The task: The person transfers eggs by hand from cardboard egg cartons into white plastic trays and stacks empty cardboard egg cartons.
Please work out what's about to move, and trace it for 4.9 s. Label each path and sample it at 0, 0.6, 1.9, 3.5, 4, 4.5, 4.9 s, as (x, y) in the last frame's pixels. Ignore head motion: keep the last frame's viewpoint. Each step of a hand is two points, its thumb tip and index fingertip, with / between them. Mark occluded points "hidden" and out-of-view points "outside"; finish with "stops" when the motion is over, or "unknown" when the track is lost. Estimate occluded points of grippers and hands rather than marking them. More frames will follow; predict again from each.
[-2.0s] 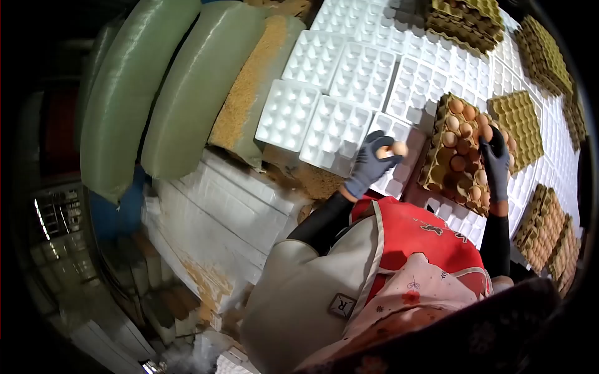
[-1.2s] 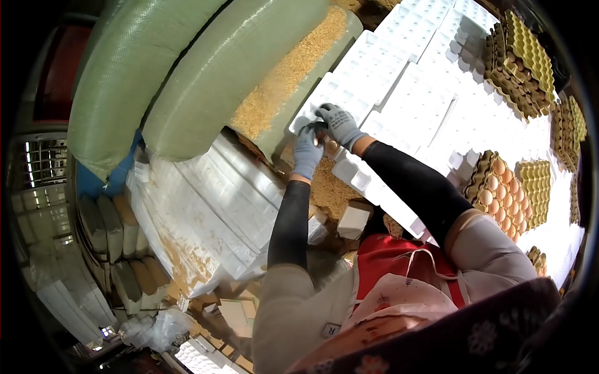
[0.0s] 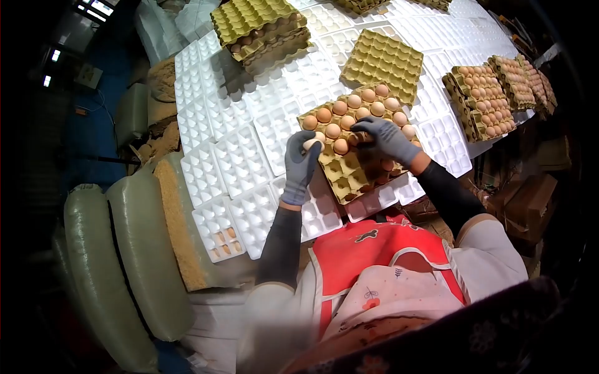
handful of brown eggs: (314, 142) (319, 131) (244, 211) stops
handful of brown eggs: (363, 134) (350, 110) (263, 202) stops
handful of brown eggs: hidden hidden hidden (389, 148) (270, 245) (251, 251) (257, 243)
handful of brown eggs: hidden hidden hidden (411, 114) (280, 235) (256, 232) (276, 235)
left hand: (319, 143)/(314, 135) (321, 140)/(312, 129) (239, 198)/(227, 193) (396, 151)/(387, 138) (282, 245)/(269, 241) (251, 247)/(250, 244) (237, 249)/(229, 244)
right hand: (361, 141)/(358, 133) (346, 122)/(340, 119) (331, 211)/(322, 197) (420, 131)/(416, 101) (284, 239)/(275, 230) (248, 241)/(251, 236) (246, 234)/(238, 230)

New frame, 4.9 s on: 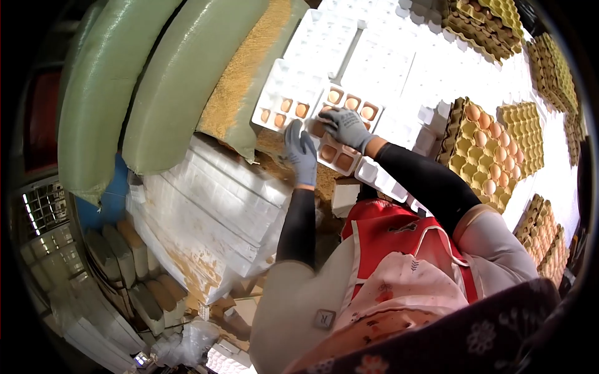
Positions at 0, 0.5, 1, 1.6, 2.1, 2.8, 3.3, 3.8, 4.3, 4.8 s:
handful of brown eggs: hidden hidden (486, 130) (509, 163) (506, 149) (354, 64) (367, 75) stops
handful of brown eggs: hidden hidden (496, 191) (531, 186) (523, 162) (376, 74) (384, 80) (391, 87) stops
handful of brown eggs: hidden hidden hidden hidden hidden hidden (486, 117) (492, 117) (521, 146) (404, 49)
handful of brown eggs: hidden hidden hidden hidden hidden hidden hidden (513, 166) (522, 159) (478, 92)
left hand: (306, 134)/(303, 123) (330, 145)/(316, 121) (478, 153)/(487, 138) (510, 172)/(512, 148) (506, 166)/(510, 149) (356, 58)/(354, 52) (418, 61)/(412, 43) (492, 119)/(497, 103) (520, 160)/(523, 142) (417, 62)/(406, 46)
right hand: (326, 129)/(321, 117) (349, 142)/(350, 134) (491, 202)/(501, 194) (536, 196)/(538, 179) (522, 169)/(526, 158) (368, 70)/(369, 51) (499, 144)/(507, 121) (511, 173)/(519, 158) (523, 164)/(526, 151) (483, 100)/(484, 83)

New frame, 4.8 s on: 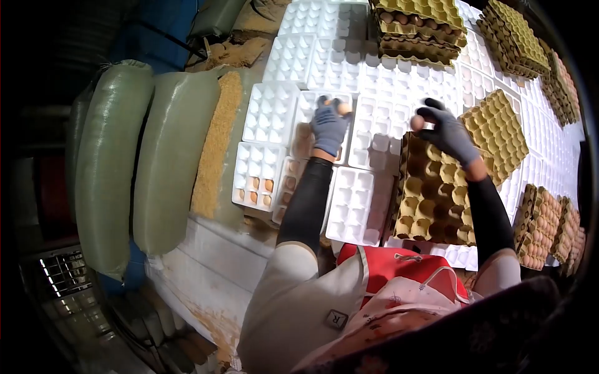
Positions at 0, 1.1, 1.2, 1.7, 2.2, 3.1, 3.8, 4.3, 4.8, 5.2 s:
yellow cardboard egg carton: (437, 190) (437, 190) (437, 190) (435, 190) (512, 160) (509, 127) (515, 140) stops
handful of brown eggs: (337, 107) (312, 109) (312, 109) (312, 109) (312, 109) (312, 109) (312, 109) (312, 109) hidden hidden
handful of brown eggs: (418, 122) (339, 113) (339, 113) (339, 113) (339, 113) (339, 113) (339, 113) (339, 113) hidden hidden
brown egg: hidden (480, 161) (480, 161) (481, 154) (374, 108) (367, 107) stops
handful of brown eggs: hidden hidden hidden hidden hidden hidden (411, 210) (408, 188) (350, 206) (241, 187)
handful of brown eggs: hidden hidden hidden hidden hidden hidden (447, 222) (444, 206) (431, 193) (286, 177)
left hand: (352, 114)/(339, 102) (309, 123)/(300, 111) (309, 119)/(295, 108) (483, 174)/(489, 155) (386, 117)/(378, 97) (405, 242)/(410, 223) (407, 225)/(417, 209) (409, 208)/(412, 186) (357, 211)/(350, 197) (248, 188)/(236, 182)
right hand: (422, 132)/(420, 112) (402, 165)/(407, 141) (438, 181)/(445, 161) (484, 205)/(484, 196) (551, 169)/(551, 164) (541, 130)/(549, 126) (448, 232)/(448, 219) (439, 223)/(443, 197) (433, 201)/(431, 188) (284, 185)/(274, 174)

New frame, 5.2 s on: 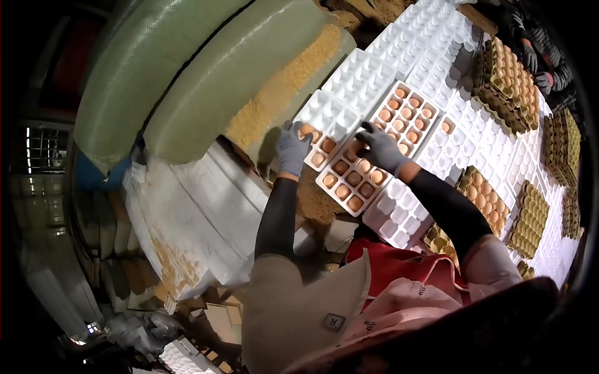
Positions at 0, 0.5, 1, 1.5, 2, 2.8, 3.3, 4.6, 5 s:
handful of brown eggs: (305, 133) (307, 113) (331, 112) stops
handful of brown eggs: (358, 146) (334, 113) (349, 126) stops
handful of brown eggs: hidden hidden hidden (473, 194) (476, 169) (350, 94) (336, 85) (348, 93) (348, 93)
handful of brown eggs: hidden hidden hidden (496, 218) (506, 206) (401, 120) (357, 86) (369, 92) (369, 92)
left hand: (312, 137)/(302, 125) (304, 106)/(298, 95) (381, 130)/(376, 110) (476, 204)/(480, 192) (486, 180)/(487, 169) (352, 95)/(350, 86) (332, 83)/(329, 74) (467, 278)/(470, 271) (474, 256)/(478, 240)
right hand: (360, 152)/(357, 137) (335, 120)/(333, 101) (458, 228)/(467, 215) (498, 215)/(500, 207) (513, 206)/(513, 189) (403, 130)/(400, 113) (350, 81)/(353, 64) (476, 268)/(482, 261) (479, 270)/(486, 259)

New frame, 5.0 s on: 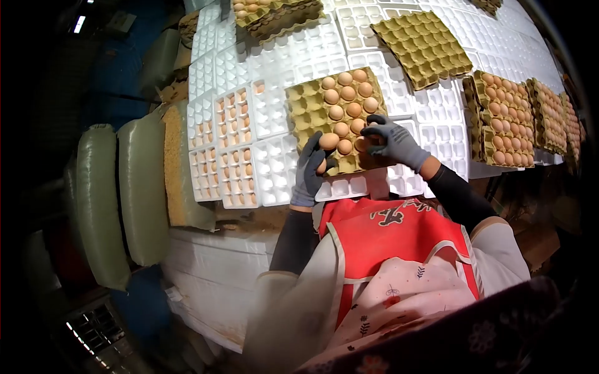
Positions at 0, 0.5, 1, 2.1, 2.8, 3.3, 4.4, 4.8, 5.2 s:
handful of brown eggs: (326, 147) (336, 138) (266, 165) (265, 156) (265, 156) (265, 156) (265, 156) (265, 156) hidden
handful of brown eggs: (370, 139) (358, 120) (277, 159) (286, 148) (286, 148) (286, 148) (286, 148) (286, 148) hidden
handful of brown eggs: hidden hidden hidden (327, 112) (338, 99) (265, 196) hidden hidden hidden
handful of brown eggs: hidden hidden hidden (375, 121) (371, 100) (283, 188) hidden hidden hidden
handful of brown eggs: hidden hidden hidden hidden hidden hidden (372, 92) (364, 79) (350, 80)
left hand: (322, 150)/(321, 133) (341, 147)/(339, 136) (273, 173)/(268, 159) (342, 118)/(337, 102) (353, 109)/(351, 103) (280, 200)/(272, 192) (334, 108)/(326, 87) (352, 105)/(345, 91) (330, 84)/(323, 73)
right hand: (373, 148)/(364, 132) (360, 122)/(359, 112) (282, 156)/(279, 154) (373, 126)/(372, 111) (372, 102)/(370, 95) (292, 191)/(282, 186) (364, 95)/(361, 83) (365, 77)/(353, 71) (347, 78)/(344, 74)

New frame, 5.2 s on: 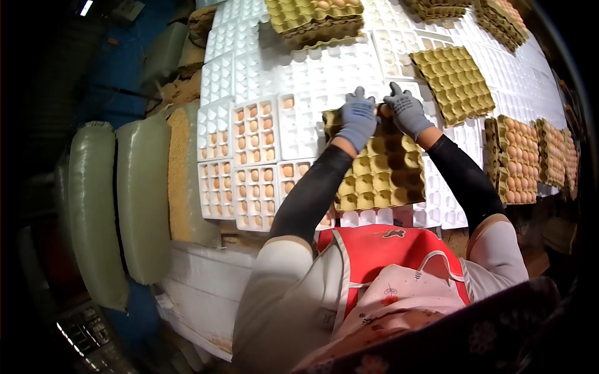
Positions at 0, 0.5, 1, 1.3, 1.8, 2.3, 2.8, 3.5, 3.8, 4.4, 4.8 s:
yellow cardboard egg carton: (376, 157) (376, 157) (376, 157) (376, 157) (375, 154) (456, 61) (457, 84) stops
handful of brown eggs: (362, 108) (290, 148) (293, 143) (293, 143) (293, 143) (293, 143) (293, 143) (293, 143) (293, 143) (293, 143) hidden
handful of brown eggs: (387, 109) (313, 140) (306, 128) stops
handful of brown eggs: hidden hidden hidden hidden hidden hidden hidden (396, 181) (389, 174) (345, 126) (296, 81)
handful of brown eggs: hidden hidden hidden hidden hidden hidden hidden (417, 173) (441, 155) (391, 117) (314, 73)
left hand: (374, 115)/(368, 102) (296, 152)/(287, 143) (280, 112)/(277, 104) (298, 112)/(288, 100) (338, 158)/(330, 141) (383, 166)/(377, 146) (405, 203)/(401, 184) (404, 194)/(403, 182) (396, 174)/(395, 159) (356, 131)/(341, 118) (300, 86)/(293, 73)
right hand: (392, 111)/(389, 106) (312, 140)/(301, 133) (292, 112)/(288, 98) (412, 138)/(427, 124) (422, 151)/(422, 141) (474, 94)/(493, 99) (469, 118)/(481, 114) (414, 181)/(413, 166) (435, 160)/(430, 145) (393, 125)/(392, 108) (319, 74)/(309, 69)

